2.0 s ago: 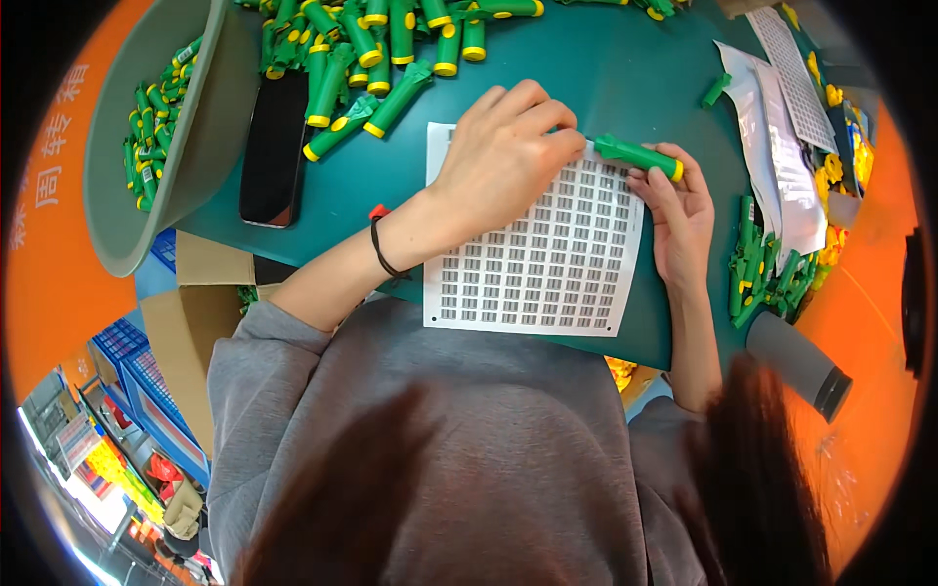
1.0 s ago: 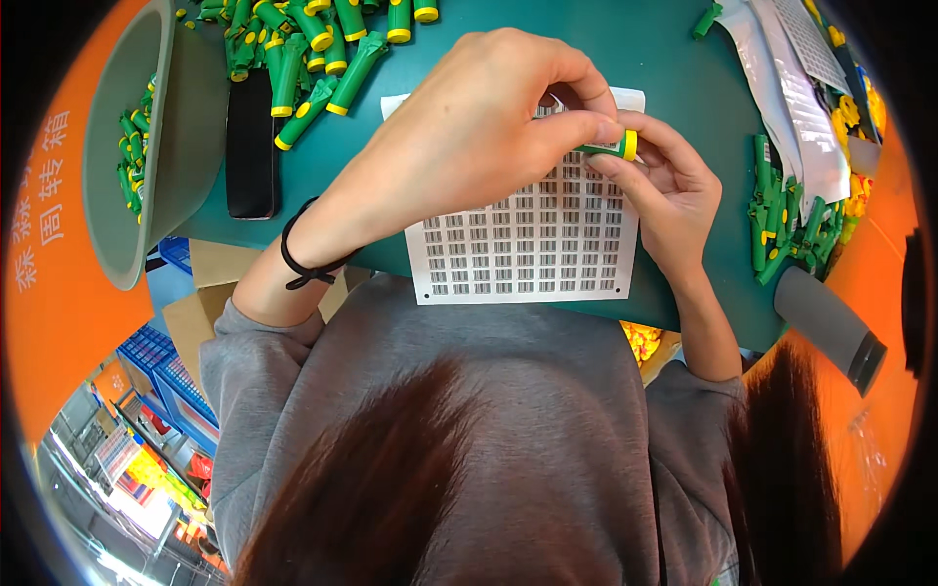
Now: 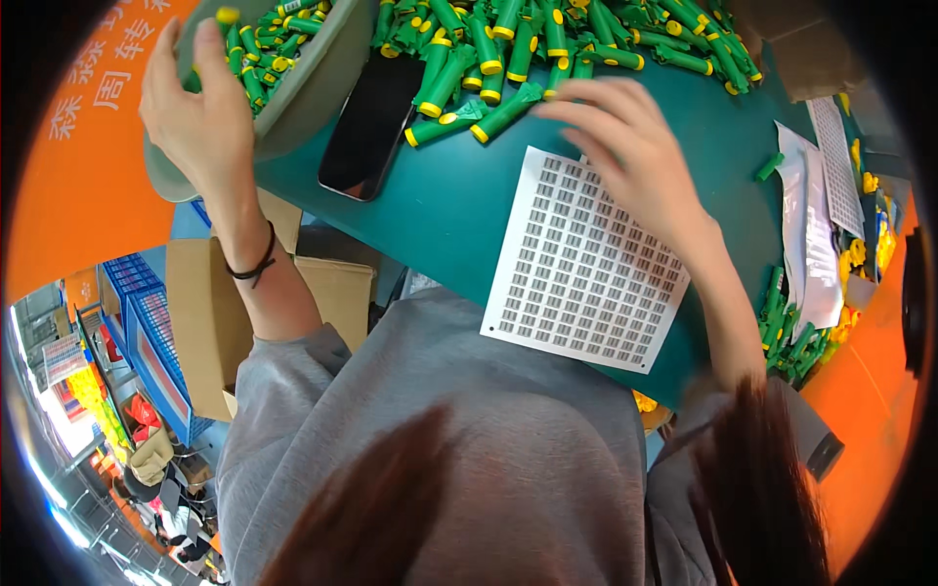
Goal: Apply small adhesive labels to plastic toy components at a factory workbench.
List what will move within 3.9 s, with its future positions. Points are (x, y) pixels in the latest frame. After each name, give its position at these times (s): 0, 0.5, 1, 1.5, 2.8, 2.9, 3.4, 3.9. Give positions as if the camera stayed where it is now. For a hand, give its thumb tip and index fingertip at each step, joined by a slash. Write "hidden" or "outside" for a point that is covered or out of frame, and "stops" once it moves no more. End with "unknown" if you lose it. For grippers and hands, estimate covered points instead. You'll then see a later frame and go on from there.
green toy tube with yellow cap: (507, 113) (610, 142) (699, 183) (669, 229) (638, 241) (586, 145) hidden hidden
green toy tube with yellow cap: (614, 57) (614, 57) (614, 57) (614, 57) (614, 57) (614, 57) (647, 75) (670, 201)
left hand: (221, 21)/(225, 4) (551, 122)/(570, 106) (617, 192)/(623, 181) (653, 191)/(651, 183) (656, 260)/(635, 255) (577, 149)/(566, 156) (577, 160)/(595, 141) (606, 185)/(607, 176)
right hand: (581, 135)/(562, 96) (516, 128)/(496, 110) (714, 199)/(712, 172) (682, 251)/(691, 220) (652, 280)/(665, 235) (663, 238)/(667, 194) (648, 94)/(651, 70) (673, 225)/(681, 195)

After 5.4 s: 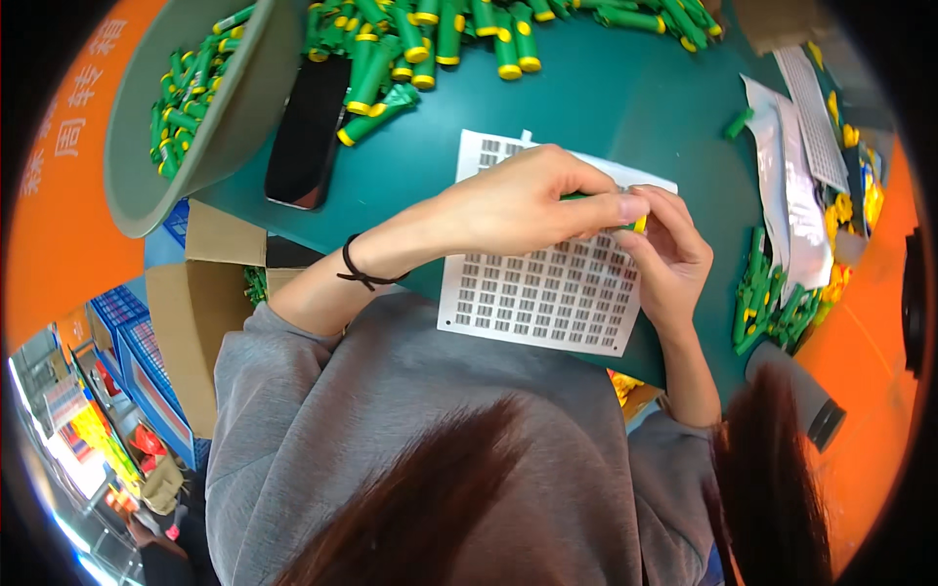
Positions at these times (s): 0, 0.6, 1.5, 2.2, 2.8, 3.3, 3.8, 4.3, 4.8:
green toy tube with yellow cap: (526, 41) (543, 36) (617, 188) (627, 218) (590, 216) hidden hidden hidden hidden
green toy tube with yellow cap: (506, 47) (506, 47) (506, 47) (506, 47) (506, 47) (533, 47) (622, 183) (611, 206) (618, 219)
left hand: (625, 211)/(609, 223) (515, 152)/(519, 129) (562, 162)/(563, 147) (633, 215)/(624, 201) (625, 221)/(602, 224) (470, 120)/(474, 93) (512, 149)/(511, 138) (583, 180)/(584, 168) (619, 218)/(613, 200)
right hand: (617, 231)/(628, 182) (546, 52)/(568, 47) (624, 216)/(635, 188) (625, 241)/(646, 200) (618, 241)/(637, 192) (538, 65)/(560, 46) (649, 201)/(641, 170) (617, 228)/(624, 191) (616, 245)/(636, 202)

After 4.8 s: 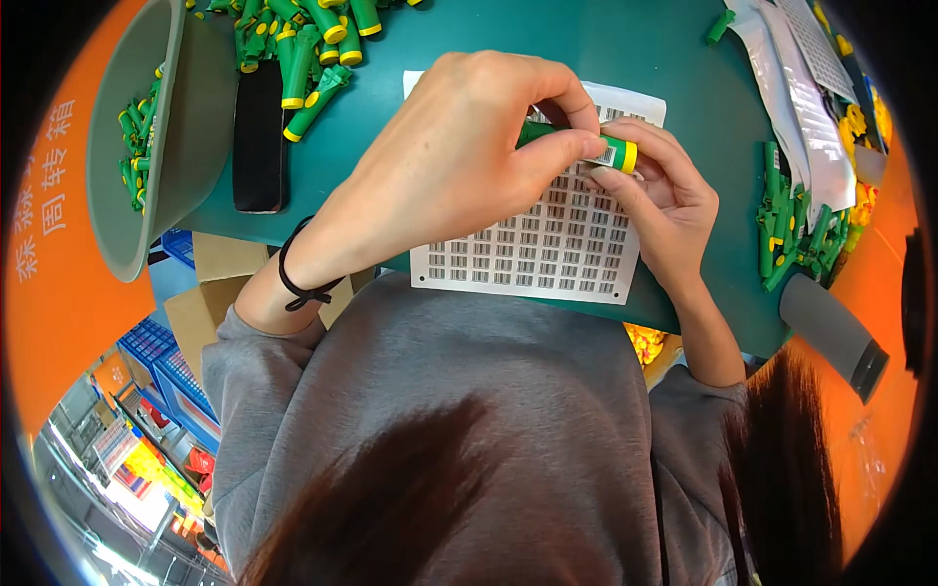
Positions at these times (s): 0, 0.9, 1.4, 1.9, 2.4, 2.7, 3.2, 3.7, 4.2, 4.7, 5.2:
green toy tube with yellow cap: (577, 145) (575, 148) (546, 170) hidden hidden hidden hidden hidden hidden hidden hidden
green toy tube with yellow cap: hidden hidden outside outside (527, 85) (542, 103) (547, 132) (548, 137) (531, 141) (531, 140) (350, 92)
left hand: (581, 145)/(573, 126) (583, 147)/(570, 131) (572, 174)/(547, 186) (186, 88)/(172, 71) (434, 92)/(429, 83) (429, 77)/(422, 67) (559, 136)/(546, 127) (565, 137)/(553, 125) (553, 142)/(542, 132) (574, 141)/(552, 148) (342, 83)/(386, 92)
right hand: (596, 179)/(608, 124) (596, 182)/(604, 130) (582, 200)/(573, 152) outside (594, 100)/(584, 66) (589, 134)/(584, 94) (587, 172)/(587, 119) (586, 173)/(585, 115) (577, 172)/(570, 116) (579, 171)/(574, 114) (599, 164)/(595, 110)

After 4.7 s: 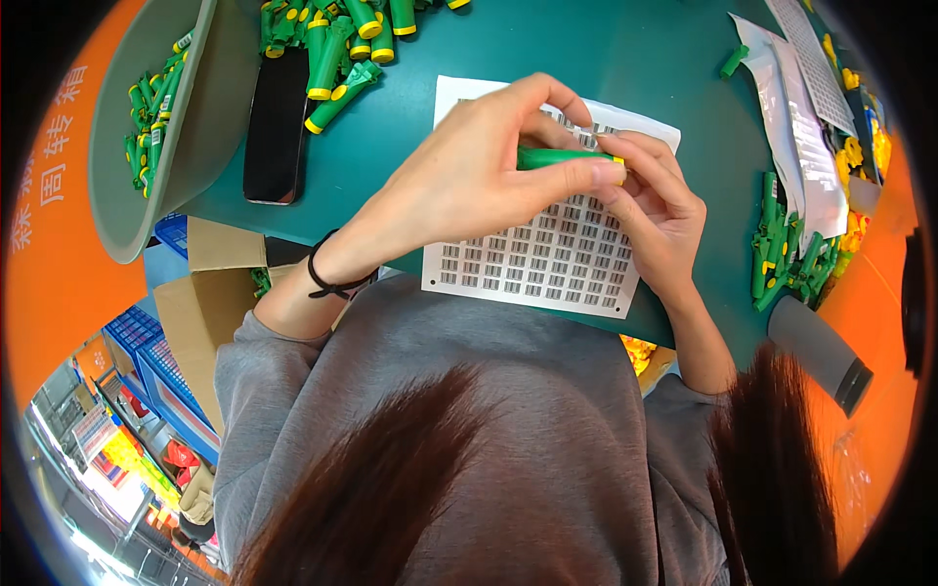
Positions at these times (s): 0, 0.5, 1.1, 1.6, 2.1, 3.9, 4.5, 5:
white barcode label sheet: (545, 211) (545, 211) (537, 199) (536, 219) (525, 200) (524, 201) (520, 215) (525, 217)
green toy tube with yellow cap: (566, 161) (398, 92) hidden hidden hidden hidden hidden hidden
left hand: (597, 164)/(574, 168) (386, 82)/(423, 96) (465, 139)/(449, 91) (451, 146)/(450, 115) (450, 110)/(435, 86) (489, 137)/(514, 97) (504, 117)/(534, 83) (501, 112)/(530, 80)
right hand: (594, 192)/(596, 137) (613, 187)/(615, 135) (654, 168)/(663, 132) (664, 186)/(666, 160) (629, 149)/(638, 124) (567, 136)/(565, 100) (557, 127)/(557, 89) (553, 120)/(553, 86)

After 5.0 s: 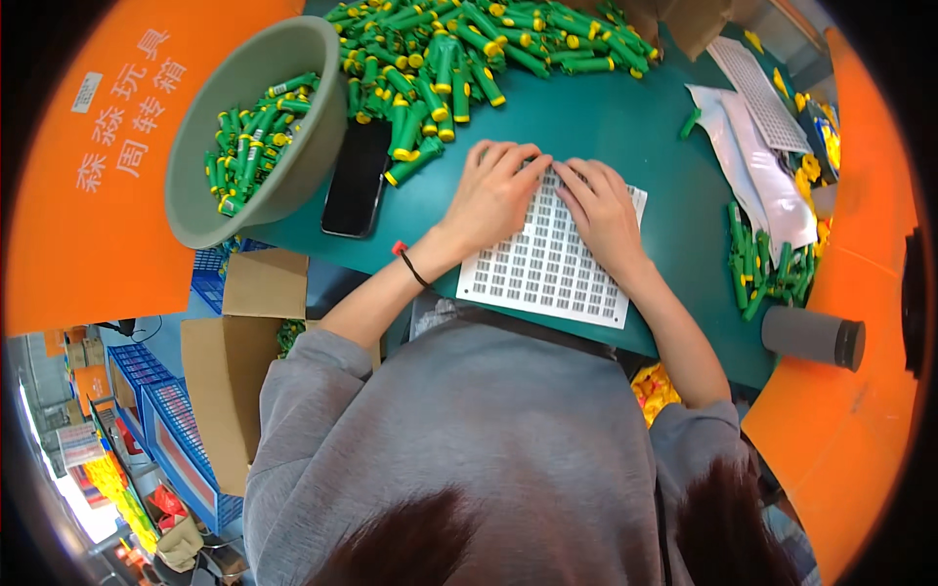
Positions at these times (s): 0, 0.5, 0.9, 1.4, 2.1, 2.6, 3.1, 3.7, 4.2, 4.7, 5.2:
green toy tube with yellow cap: hidden hidden hidden hidden (583, 165) (583, 165) (577, 161) (562, 226) (547, 225) stops
bunch of green toy tubes: (451, 70) (451, 70) (451, 70) (517, 76) (524, 138) stops
left hand: (528, 186)/(548, 160) (534, 188)/(548, 161) (532, 181)/(538, 144) (558, 99)/(525, 47) (539, 19)/(495, 7) (497, 168)/(505, 146) (491, 190)/(492, 171) (491, 186)/(488, 176) (541, 215)/(536, 209) (558, 222)/(550, 215) (556, 228)/(547, 220)
right hand: (565, 191)/(564, 165) (576, 197)/(582, 168) (606, 208)/(614, 178) (610, 215)/(617, 190) (609, 216)/(615, 195) (612, 211)/(614, 183) (591, 172)/(585, 138) (581, 222)/(578, 191) (572, 244)/(571, 208) stops

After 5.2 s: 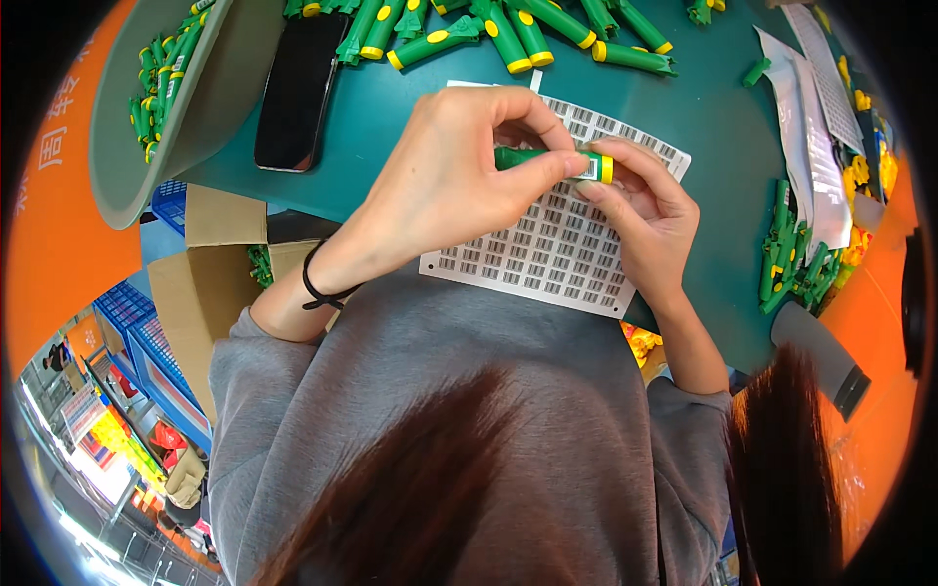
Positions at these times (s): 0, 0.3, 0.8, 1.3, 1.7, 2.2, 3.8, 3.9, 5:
green toy tube with yellow cap: (555, 163) (539, 173) hidden hidden hidden hidden hidden hidden hidden
green toy tube with yellow cap: (633, 57) (633, 57) (635, 52) (563, 146) (558, 156) (559, 157) hidden hidden hidden
green toy tube with yellow cap: (643, 26) (643, 26) (643, 26) (643, 26) (643, 26) (643, 26) (559, 149) (560, 153) (556, 161)
left hand: (571, 172)/(558, 156) (575, 179)/(560, 180) (384, 43)/(378, 14) (496, 104)/(494, 94) (565, 152)/(557, 143) (571, 157)/(562, 146) (538, 119)/(534, 107) (545, 130)/(541, 117) (585, 180)/(569, 148)
right hand: (585, 191)/(591, 145) (572, 197)/(569, 151) (634, 77)/(629, 41) (595, 167)/(593, 127) (584, 186)/(589, 138) (586, 188)/(590, 140) (586, 179)/(591, 137) (586, 181)/(591, 138) (585, 192)/(588, 146)

